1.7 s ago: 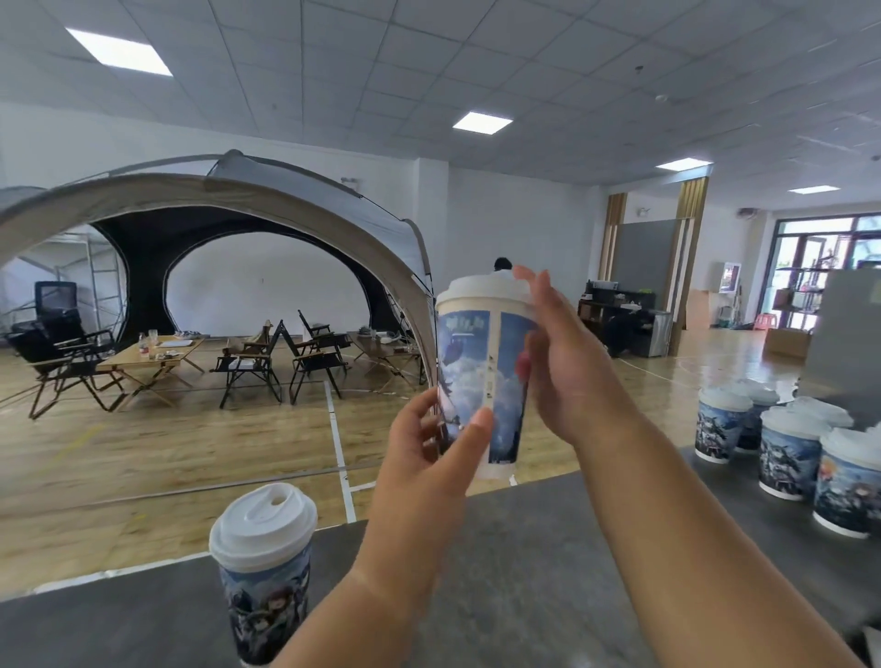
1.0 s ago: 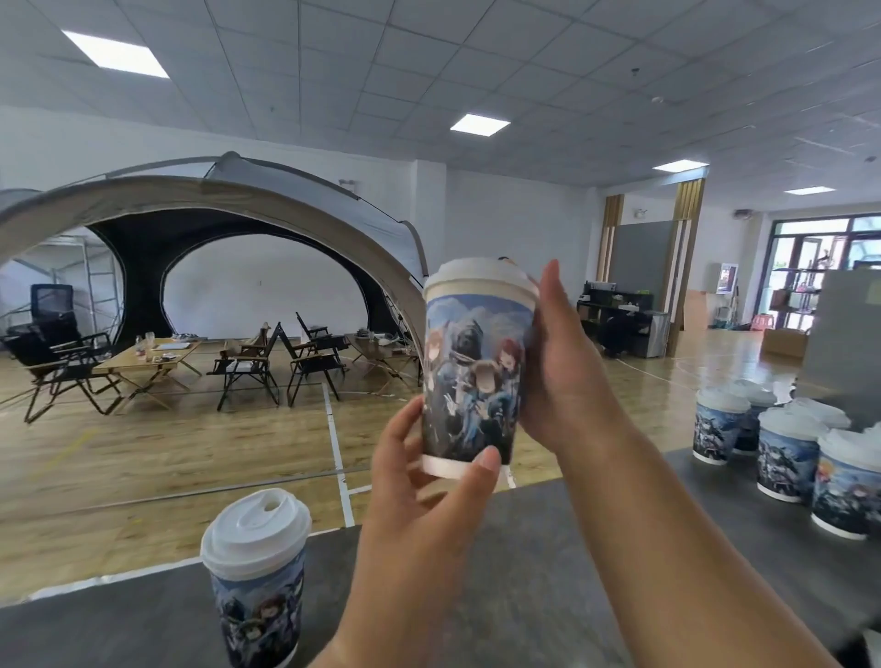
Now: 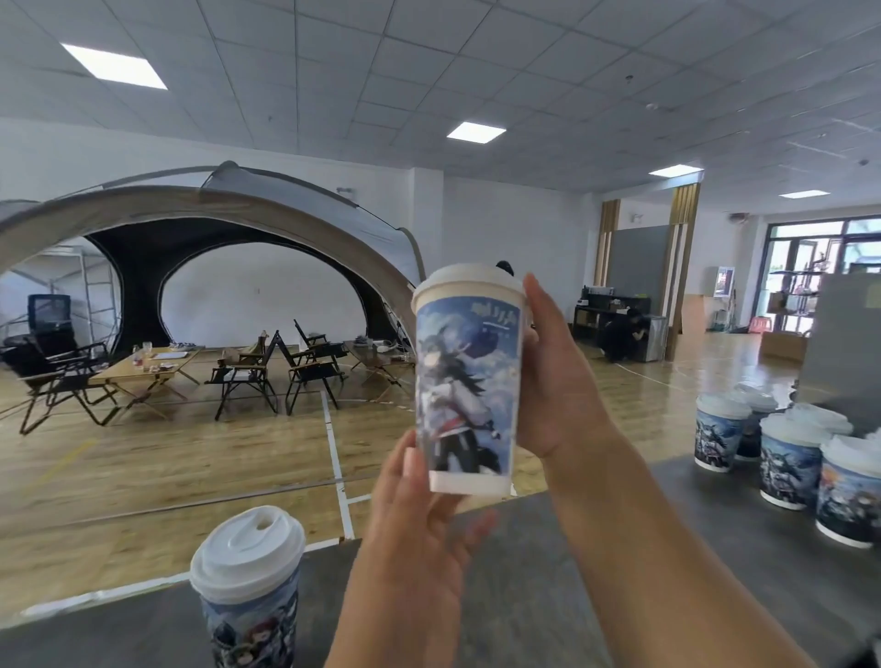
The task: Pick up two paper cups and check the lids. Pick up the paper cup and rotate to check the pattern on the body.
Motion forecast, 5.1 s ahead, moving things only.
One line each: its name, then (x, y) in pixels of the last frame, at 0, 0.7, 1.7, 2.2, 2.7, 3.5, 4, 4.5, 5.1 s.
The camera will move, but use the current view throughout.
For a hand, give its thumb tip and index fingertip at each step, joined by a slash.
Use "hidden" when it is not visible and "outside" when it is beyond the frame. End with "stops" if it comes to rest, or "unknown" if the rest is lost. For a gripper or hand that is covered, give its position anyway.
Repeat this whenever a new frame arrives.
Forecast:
blue illustrated paper cup with white lid: (469, 379) (502, 384) (539, 401) (446, 414) (494, 423) (693, 466) (679, 439) stops
left hand: (463, 467)/(460, 431) (556, 501)/(464, 417) (587, 430)/(625, 421) (459, 450)/(441, 416) (531, 476)/(442, 424) (724, 506)/(682, 448) (701, 469)/(664, 426) (644, 495)/(596, 454) (216, 653)/(195, 555)
right hand: (518, 276)/(440, 310) (548, 280)/(504, 305) (559, 341)/(496, 359) (487, 296)/(445, 334) (517, 348)/(441, 382) (721, 456)/(697, 442) (721, 411)/(685, 421) (687, 462)/(673, 465) (335, 520)/(318, 529)

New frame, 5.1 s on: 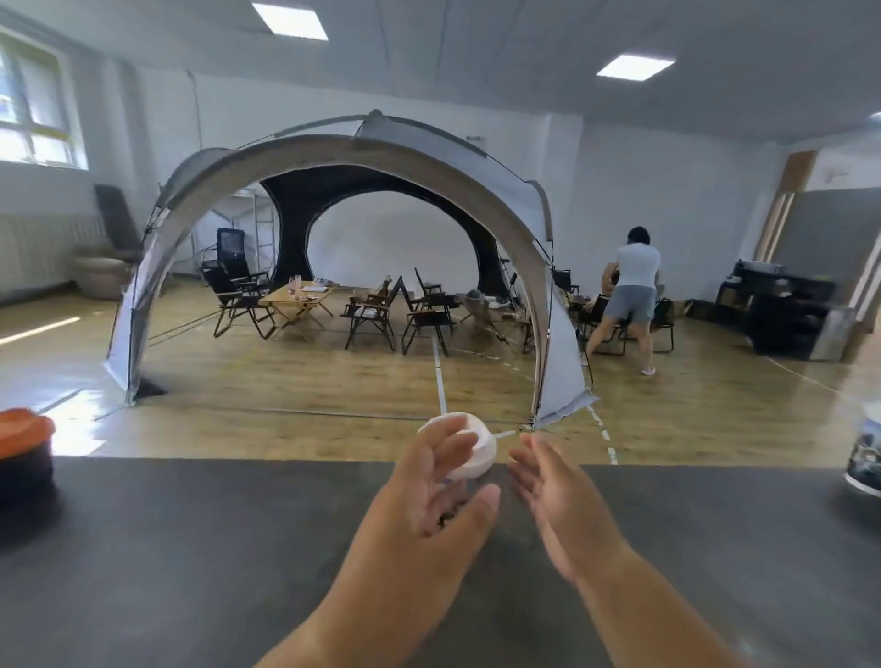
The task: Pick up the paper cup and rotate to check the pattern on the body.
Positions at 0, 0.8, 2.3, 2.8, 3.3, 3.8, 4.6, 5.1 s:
blue illustrated paper cup with white lid: (456, 482) (499, 496) (499, 497) (501, 496) (506, 490) (501, 498) (506, 505) (508, 501)
left hand: (498, 497)/(479, 426) (464, 426)/(496, 422) (458, 440)/(493, 430) (463, 435)/(491, 431) (477, 437)/(487, 423) (470, 433)/(490, 422) (486, 439)/(508, 434) (480, 449)/(497, 441)
right hand: (530, 436)/(512, 440) (530, 448)/(514, 445) (539, 440)/(510, 433) (529, 455)/(531, 425) (514, 459)/(528, 435) (521, 453)/(511, 435) (533, 452)/(508, 437) (525, 460)/(526, 432)

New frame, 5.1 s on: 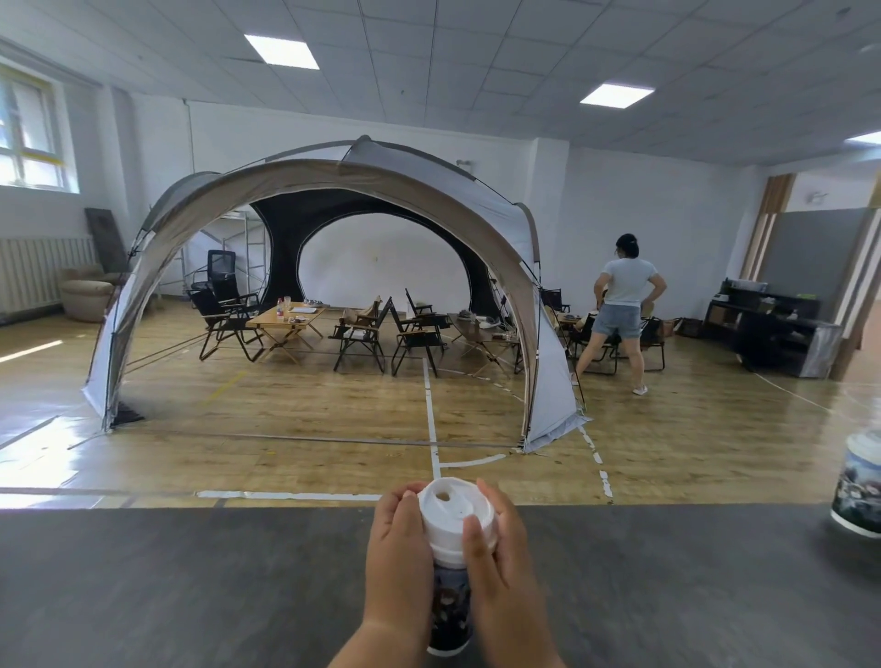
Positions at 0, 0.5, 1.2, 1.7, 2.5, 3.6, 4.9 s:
blue illustrated paper cup with white lid: (452, 562) (531, 465) (526, 416) (523, 396) (528, 375) (535, 413) (632, 474)
left hand: (421, 503)/(440, 494) (500, 471)/(518, 468) (524, 449)/(532, 441) (570, 509)/(495, 399) (587, 502)/(508, 394) (617, 475)/(593, 443) (655, 595)/(607, 453)
right hand: (460, 522)/(470, 484) (557, 341)/(489, 355) (577, 293)/(507, 327) (618, 296)/(547, 305) (617, 300)/(577, 279) (537, 313)/(527, 290) (667, 440)/(663, 377)

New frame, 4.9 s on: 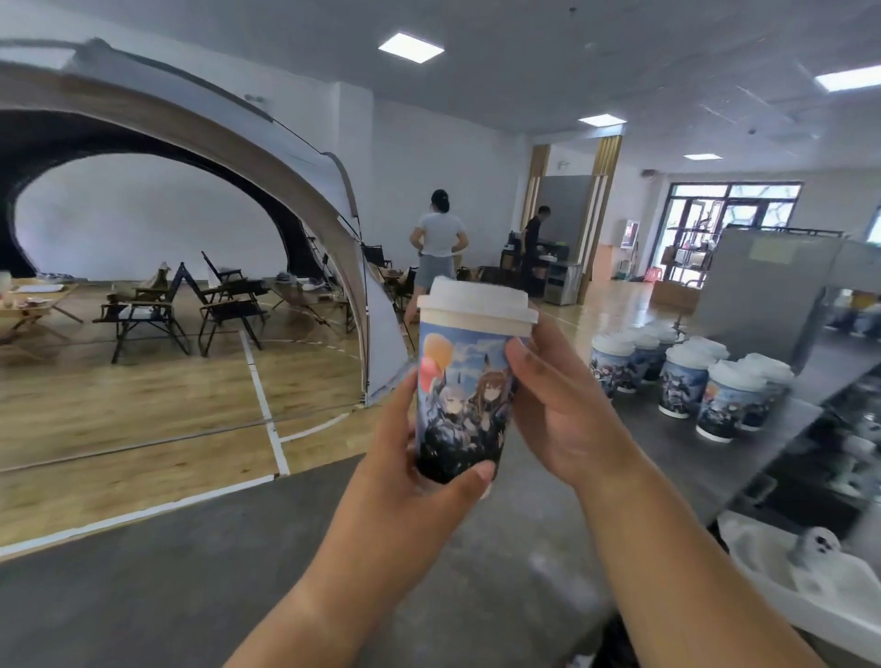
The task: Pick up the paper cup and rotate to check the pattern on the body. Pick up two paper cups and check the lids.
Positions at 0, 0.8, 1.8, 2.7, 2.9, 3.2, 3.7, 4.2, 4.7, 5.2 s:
blue illustrated paper cup with white lid: (468, 386) (683, 390) (654, 390) stops
blue illustrated paper cup with white lid: hidden hidden hidden hidden hidden hidden hidden outside (354, 483) (350, 492)
black paper cup with orange lid: hidden hidden hidden hidden hidden outside outside (52, 475) (467, 433) (482, 453)
left hand: (493, 477)/(447, 372) (693, 423)/(676, 389) (616, 431)/(578, 396) unknown
right hand: (492, 350)/(481, 303) (682, 389)/(690, 356) (640, 430)/(643, 412) unknown

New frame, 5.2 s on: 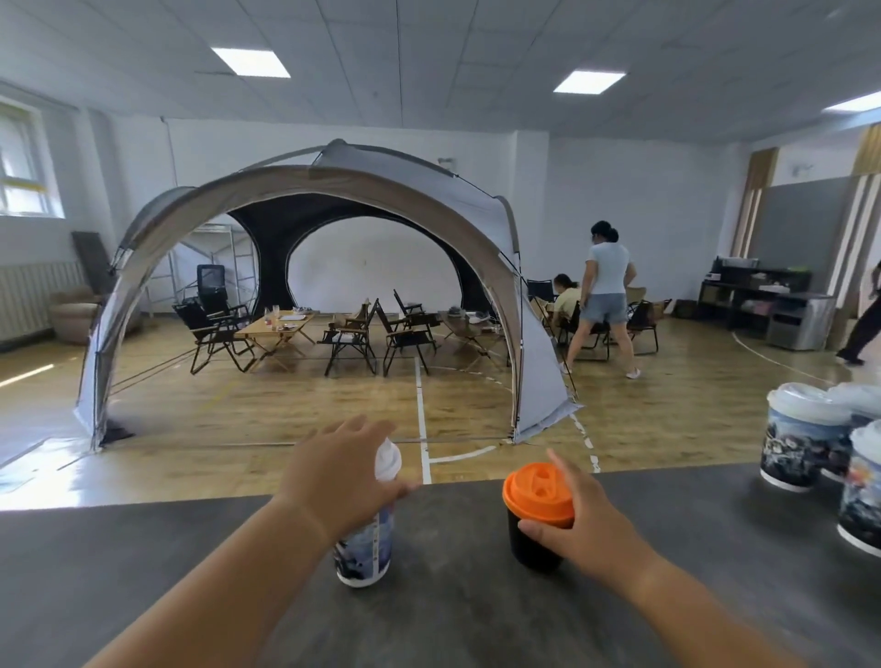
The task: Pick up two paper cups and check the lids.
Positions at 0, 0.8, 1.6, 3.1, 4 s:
left hand: (423, 479)/(400, 410) (528, 483)/(524, 463) (530, 485)/(523, 462) (520, 482)/(520, 463) (492, 474)/(514, 472)
right hand: (517, 524)/(546, 443) (570, 469)/(556, 460) (564, 471)/(552, 469) (535, 500)/(552, 465) (552, 491)/(548, 487)

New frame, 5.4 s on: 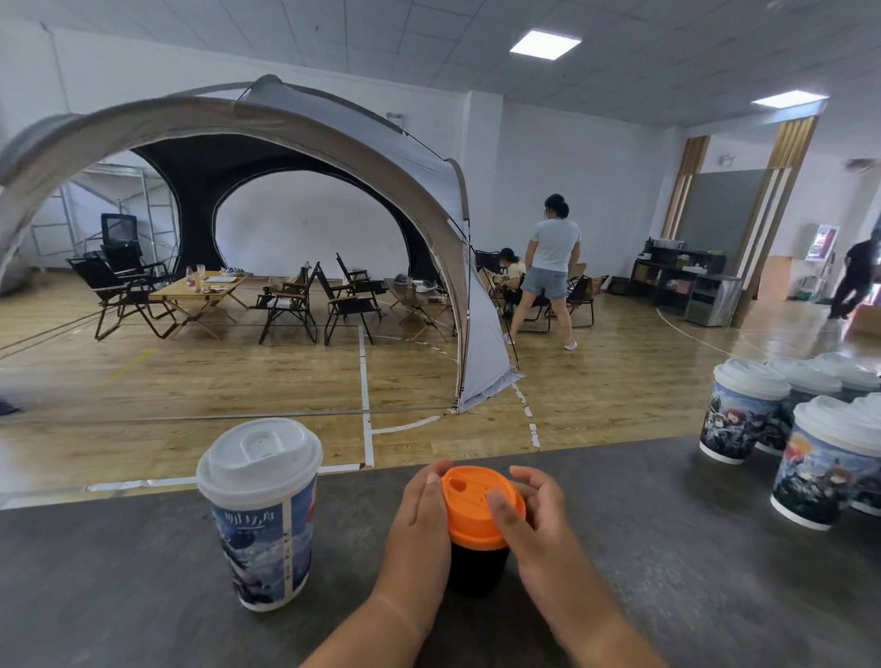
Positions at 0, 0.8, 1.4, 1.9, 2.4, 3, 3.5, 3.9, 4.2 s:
black paper cup with orange lid: (479, 528) (465, 530) (459, 530) (495, 452) (481, 452) (494, 458) (508, 446) (494, 444) (495, 453)
left hand: (438, 477)/(458, 461) (434, 467)/(457, 464) (436, 469)/(451, 464) (477, 471)/(490, 468) (497, 496)/(454, 442) (505, 491)/(478, 465) (490, 489)/(486, 466) (476, 477)/(466, 455) (504, 486)/(468, 451)
right hand: (488, 495)/(502, 469) (488, 495)/(482, 484) (453, 541)/(466, 463) (530, 403)/(475, 419) (504, 414)/(504, 413) (543, 408)/(510, 401) (548, 418)/(496, 422) (560, 409)/(512, 405) (532, 405)/(496, 418)

